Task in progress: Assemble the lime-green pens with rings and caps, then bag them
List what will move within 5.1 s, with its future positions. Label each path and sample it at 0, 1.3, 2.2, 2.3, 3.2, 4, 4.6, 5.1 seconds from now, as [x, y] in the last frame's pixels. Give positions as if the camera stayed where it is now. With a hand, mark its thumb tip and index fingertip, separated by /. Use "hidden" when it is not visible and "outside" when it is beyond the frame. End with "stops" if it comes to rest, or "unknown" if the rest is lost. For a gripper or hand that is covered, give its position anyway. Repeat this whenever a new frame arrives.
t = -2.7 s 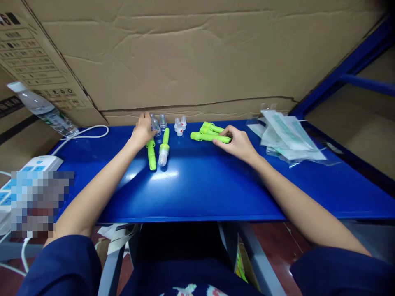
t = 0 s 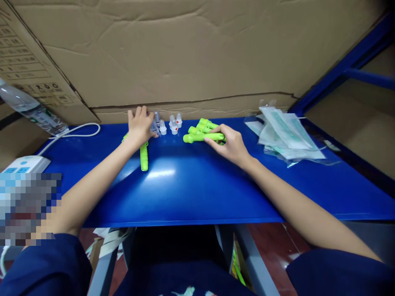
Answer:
lime-green pen body: [144, 156] [176, 150] [208, 114] [212, 117] [208, 122] [195, 145] [196, 142] [196, 142]
lime-green pen body: [117, 149] [117, 149] [117, 149] [117, 149] [117, 149] [124, 160] [163, 161] [170, 150]
yellow rubber ring: hidden [163, 157] [191, 116] [195, 119] [191, 124] [185, 140] hidden hidden
clear plastic cap: hidden [147, 167] [154, 149] [159, 143] [149, 109] [141, 132] stops
clear plastic cap: [134, 131] [134, 131] [134, 131] [134, 131] hidden [131, 137] [132, 154] [139, 154]
left hand: [157, 135]/[155, 118] [161, 158]/[161, 169] [164, 141]/[162, 141] [166, 143]/[164, 140] [157, 119]/[149, 99] [135, 139]/[128, 127] [149, 146]/[142, 152] [143, 146]/[147, 155]
right hand: [204, 139]/[211, 137] [184, 147]/[186, 143] [224, 111]/[220, 108] [227, 113]/[223, 110] [223, 117]/[221, 115] [202, 154]/[204, 148] [174, 152]/[179, 167] [186, 146]/[185, 140]

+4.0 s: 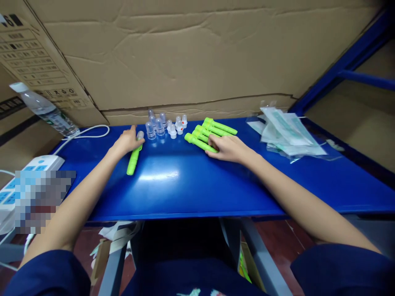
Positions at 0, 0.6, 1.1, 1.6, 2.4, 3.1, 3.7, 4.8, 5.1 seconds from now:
lime-green pen body: [134, 158] [175, 155] [181, 146] [182, 140] [221, 123] [220, 127] [196, 136] [183, 153] [183, 148]
yellow rubber ring: hidden [162, 151] [166, 147] [168, 143] [196, 124] [196, 127] [183, 139] [182, 153] [179, 151]
clear plastic cap: [140, 136] [145, 149] [151, 150] [153, 147] [166, 129] [155, 133] stops
left hand: [144, 139]/[136, 127] [159, 143]/[152, 150] [152, 144]/[157, 152] [153, 141]/[158, 148] [171, 133]/[166, 124] [158, 134]/[153, 120] [191, 148]/[183, 142] [185, 157]/[186, 156] [182, 155]/[183, 153]
right hand: [208, 152]/[210, 146] [184, 148]/[187, 163] [195, 142]/[193, 138] [192, 145]/[192, 130] [221, 125]/[218, 120] [219, 127]/[215, 122] [207, 132]/[209, 131] [197, 140]/[205, 148] [196, 137]/[203, 146]

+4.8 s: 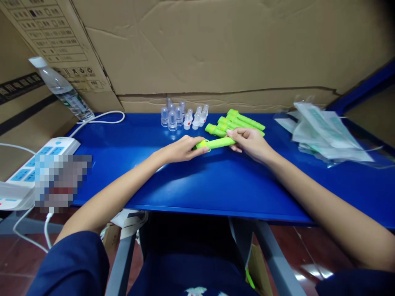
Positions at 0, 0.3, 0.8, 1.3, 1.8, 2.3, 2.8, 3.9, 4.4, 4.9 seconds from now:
lime-green pen body: [218, 132] [218, 132] [218, 132] [218, 132] [218, 132] [218, 132] [218, 132] [213, 140] [212, 138] [211, 137]
lime-green pen body: [216, 143] [217, 138] [220, 141] [219, 138] [223, 132] [281, 101] [262, 117] [268, 118] stops
yellow rubber ring: [204, 146] [202, 143] [201, 139] [201, 126] [198, 126] [190, 134] [187, 135] hidden hidden hidden
yellow rubber ring: hidden hidden [214, 128] [214, 128] [214, 128] [214, 128] [214, 128] [201, 139] [199, 131] [194, 131]
left hand: [209, 149]/[208, 149] [205, 147]/[205, 146] [192, 144]/[200, 134] [192, 129]/[194, 129] [190, 129]/[193, 130] [186, 138]/[183, 139] [187, 136]/[183, 135] [203, 145]/[203, 137] [193, 136]/[194, 134] [189, 133]/[186, 134]
right hand: [225, 131]/[231, 141] [225, 127]/[228, 140] [215, 149]/[212, 151] [209, 146]/[215, 153] [222, 144]/[217, 147] [272, 111]/[278, 120] [266, 125]/[265, 118] [214, 144]/[209, 140] [207, 145]/[207, 141] [207, 145]/[208, 145]

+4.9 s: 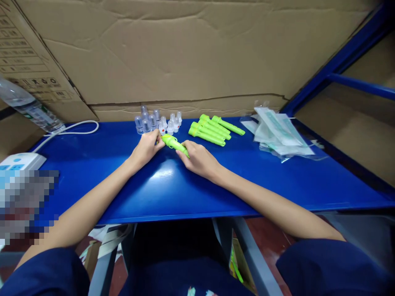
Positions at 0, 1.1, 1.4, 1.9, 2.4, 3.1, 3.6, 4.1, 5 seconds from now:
lime-green pen body: [207, 137] [207, 137] [205, 138] [181, 148] [178, 152] [177, 149] [179, 147] [219, 117] [232, 120]
lime-green pen body: [176, 146] [226, 120] [221, 125] stops
yellow rubber ring: hidden hidden hidden [176, 146] [173, 150] [170, 142] [170, 139] [159, 132] [220, 184]
left hand: [162, 141]/[160, 142] [165, 143]/[162, 144] [164, 141]/[163, 144] [178, 154]/[176, 140] [176, 156]/[176, 151] [170, 146]/[171, 136] [165, 140]/[165, 140] [158, 134]/[155, 137] [212, 198]/[218, 174]
right hand: [179, 152]/[181, 151] [236, 123]/[231, 119] [209, 132]/[209, 131] [186, 151]/[187, 147] [186, 153]/[185, 151] [181, 153]/[184, 153] [181, 153]/[185, 153] [219, 118]/[224, 119] [235, 119]/[241, 119]

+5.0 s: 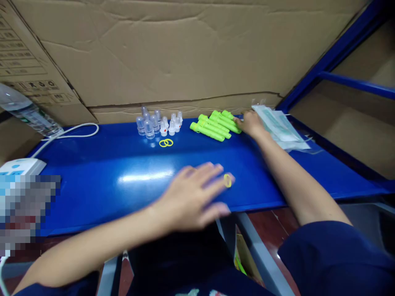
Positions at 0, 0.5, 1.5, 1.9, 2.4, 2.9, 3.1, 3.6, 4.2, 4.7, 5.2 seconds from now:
lime-green pen body: [207, 132] [207, 132] [196, 134] [186, 145] [186, 146] [185, 144] [184, 144] [184, 145] [186, 151] [185, 155] [187, 149]
lime-green pen body: [232, 118] [235, 117] [240, 121] stops
yellow rubber ring: [228, 180] [193, 154] [168, 142] hidden hidden hidden hidden hidden hidden hidden hidden
yellow rubber ring: hidden [198, 128] [188, 131] [179, 145] [178, 146] [177, 144] [176, 143] [176, 144] [180, 154] [179, 156] [179, 150]
left hand: [220, 195]/[225, 171] [208, 172]/[219, 161] [172, 142]/[173, 133] [183, 152]/[183, 140] [182, 151]/[183, 142] [184, 151]/[179, 139] [184, 151]/[175, 141] [185, 151]/[172, 141] [180, 149]/[175, 150] [182, 152]/[174, 153] [179, 148]/[171, 150]
right hand: [234, 118]/[240, 117] [230, 118]/[231, 113] [194, 140]/[197, 136] [188, 147]/[184, 142] [188, 146]/[183, 142] [187, 147]/[183, 141] [187, 146]/[183, 138] [187, 145]/[182, 139] [189, 149]/[183, 145] [190, 151]/[180, 149] [190, 147]/[183, 142]

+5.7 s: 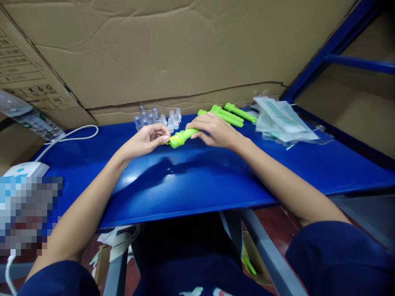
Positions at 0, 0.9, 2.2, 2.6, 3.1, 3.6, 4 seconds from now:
lime-green pen body: [185, 136] [246, 80] [226, 110] [231, 114] stops
lime-green pen body: [213, 125] [213, 125] [213, 125] [191, 136] [181, 142] stops
yellow rubber ring: [177, 140] [168, 134] [165, 140] [165, 140] hidden hidden hidden
left hand: [176, 139]/[169, 140] [167, 129]/[168, 127] [159, 136]/[161, 135] [177, 144]/[171, 130] [180, 147]/[177, 144] [176, 151]/[176, 145] [179, 153]/[176, 143]
right hand: [189, 135]/[184, 131] [248, 86]/[244, 85] [218, 115]/[218, 116] [191, 141]/[189, 137] [191, 142]/[180, 142] [189, 147]/[184, 147] [188, 144]/[182, 143]

